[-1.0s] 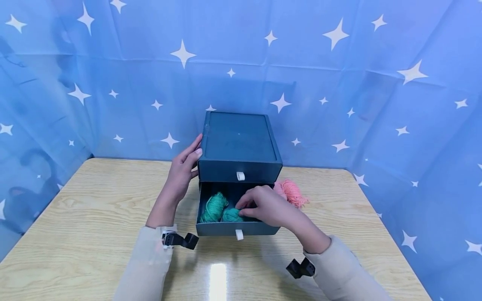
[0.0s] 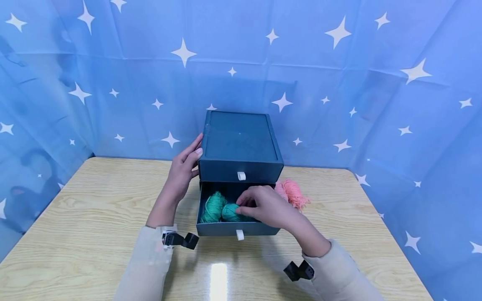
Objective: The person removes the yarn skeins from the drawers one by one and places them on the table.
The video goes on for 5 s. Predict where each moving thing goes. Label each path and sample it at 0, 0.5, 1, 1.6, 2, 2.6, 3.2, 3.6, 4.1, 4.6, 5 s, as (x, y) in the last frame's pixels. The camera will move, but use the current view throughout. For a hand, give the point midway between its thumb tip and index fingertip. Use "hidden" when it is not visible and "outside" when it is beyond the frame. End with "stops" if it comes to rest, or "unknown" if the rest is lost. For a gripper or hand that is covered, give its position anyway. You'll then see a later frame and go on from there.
green yarn skein: (235, 213) (235, 209) (253, 196) (287, 182) (313, 172) (320, 181) (311, 194) stops
right hand: (243, 209) (245, 206) (266, 193) (300, 178) (327, 169) (332, 176) (321, 188) (318, 190) (320, 185) (299, 173) (274, 185)

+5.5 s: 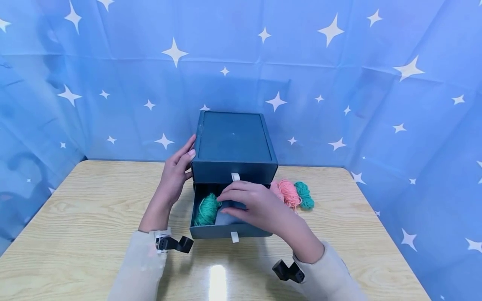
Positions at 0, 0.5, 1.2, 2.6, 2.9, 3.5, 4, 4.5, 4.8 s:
green yarn skein: (208, 210) (205, 215) (209, 215) (275, 174) (300, 165) (323, 169) (321, 183) (317, 192) (314, 194)
right hand: (226, 209) (210, 213) (218, 213) (292, 175) (315, 166) (336, 167) (333, 180) (327, 187) (324, 188)

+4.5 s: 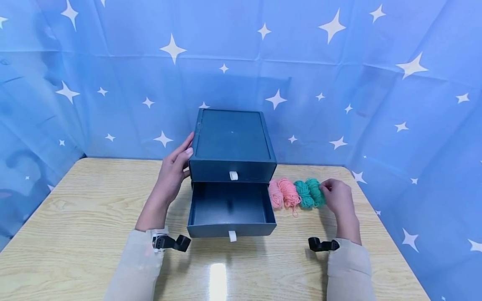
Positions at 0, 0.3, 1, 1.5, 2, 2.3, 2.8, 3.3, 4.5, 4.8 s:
dark teal drawer with white tab: (231, 213) (231, 213) (231, 213) (231, 213) (231, 213) (231, 213) (231, 213) (232, 211) (231, 192) (231, 189)
right hand: (327, 187) (324, 187) (326, 185) (326, 173) (284, 207) (257, 233) (243, 249) (243, 243) (244, 211) (240, 205)

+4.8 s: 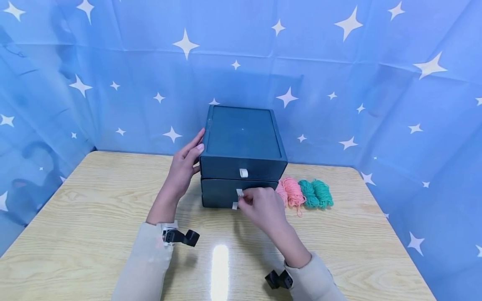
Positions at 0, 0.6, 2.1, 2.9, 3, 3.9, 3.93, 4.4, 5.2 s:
dark teal drawer with white tab: (235, 203) (235, 203) (237, 208) (236, 224) stops
right hand: (248, 203) (244, 211) (249, 229) (247, 258) (246, 261) (242, 217) (242, 218) (240, 225) (244, 222)

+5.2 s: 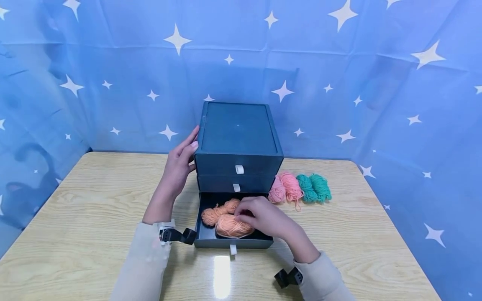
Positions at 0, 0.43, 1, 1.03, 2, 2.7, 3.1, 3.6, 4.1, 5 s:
plump peach yarn skein: (235, 226) (248, 213) (286, 194) (289, 193) (334, 176) (335, 186) (329, 187) stops
right hand: (241, 219) (257, 208) (301, 190) (303, 189) (350, 172) (348, 181) (340, 181) (344, 177) (311, 178) (221, 210)

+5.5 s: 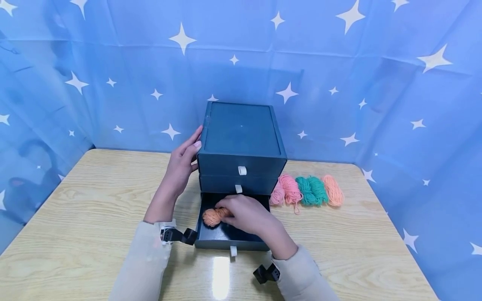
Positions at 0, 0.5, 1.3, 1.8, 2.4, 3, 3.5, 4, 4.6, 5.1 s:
peach yarn skein tied in the middle: (222, 214) (222, 214) (225, 219) (234, 213) (284, 200) (331, 182) (352, 182) (346, 191) stops
right hand: (224, 215) (226, 217) (230, 218) (242, 210) (295, 200) (341, 179) (359, 179) (350, 187) (350, 186) (311, 213)

